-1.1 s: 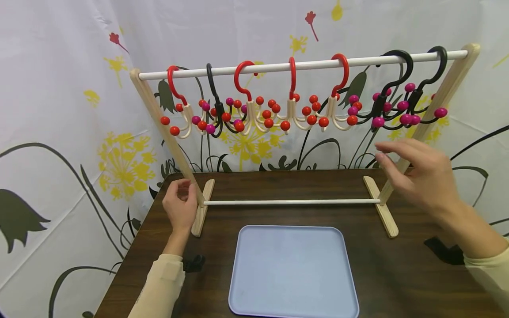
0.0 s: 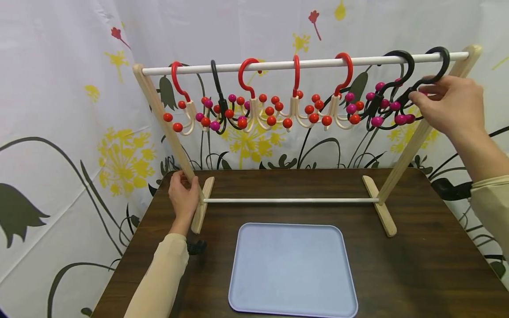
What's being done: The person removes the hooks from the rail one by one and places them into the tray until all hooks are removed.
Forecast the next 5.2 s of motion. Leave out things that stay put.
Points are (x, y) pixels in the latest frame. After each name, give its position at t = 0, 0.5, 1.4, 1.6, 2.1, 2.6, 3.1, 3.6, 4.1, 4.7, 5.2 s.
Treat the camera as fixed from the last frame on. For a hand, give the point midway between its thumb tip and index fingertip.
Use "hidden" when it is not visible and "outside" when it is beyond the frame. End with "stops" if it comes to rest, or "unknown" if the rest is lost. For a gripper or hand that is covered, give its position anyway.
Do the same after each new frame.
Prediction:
black hook with pink balls: (404, 99) (407, 101) (420, 94) (434, 97) (427, 178) (356, 242) (333, 246) (328, 241) stops
right hand: (407, 88) (405, 88) (418, 78) (434, 84) (422, 171) (350, 234) (323, 241) (318, 235) (317, 233) (329, 234) (357, 208)

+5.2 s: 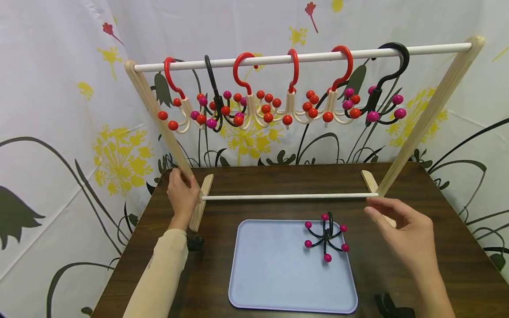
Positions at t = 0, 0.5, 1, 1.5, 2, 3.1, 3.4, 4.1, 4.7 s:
black hook with pink balls: (374, 99) (374, 99) (375, 98) (373, 98) (376, 98) (410, 127) (397, 189) (351, 266) (332, 279)
right hand: (356, 204) (387, 127) (372, 89) (364, 92) (367, 91) (401, 123) (388, 181) (339, 265) (319, 278)

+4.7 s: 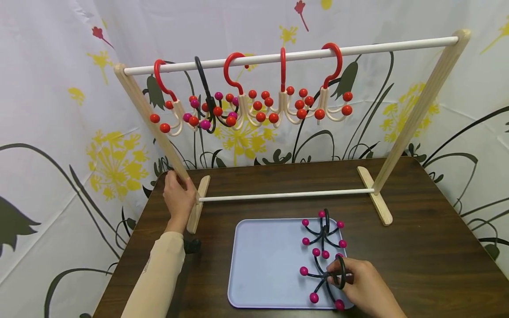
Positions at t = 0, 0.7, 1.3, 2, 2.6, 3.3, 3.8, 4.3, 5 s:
black hook with pink balls: (328, 276) (329, 266) stops
right hand: (317, 276) (317, 262) (316, 261) (324, 257) (339, 210) (340, 101) (318, 91) (311, 95) (318, 92)

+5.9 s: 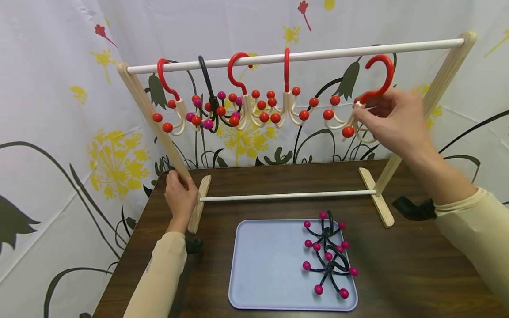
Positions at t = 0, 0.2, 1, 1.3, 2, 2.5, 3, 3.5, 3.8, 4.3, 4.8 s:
red and cream hook: (356, 112) (348, 138) (297, 210) (294, 218) (294, 230) (298, 233) stops
right hand: (345, 107) (334, 132) (287, 208) (282, 216) (283, 226) (291, 230) (297, 221) (304, 174) (300, 111) (276, 99) (279, 96)

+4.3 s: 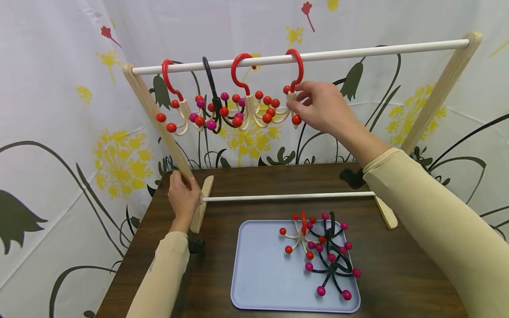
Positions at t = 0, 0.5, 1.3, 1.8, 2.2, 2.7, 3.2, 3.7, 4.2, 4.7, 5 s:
red and cream hook: (291, 101) (296, 99) (326, 97) (331, 193) (309, 270) (298, 286) (305, 282) stops
right hand: (279, 99) (282, 97) (310, 97) (316, 193) (293, 267) (284, 285) (290, 279) (292, 277) (296, 281) (305, 279) (305, 255)

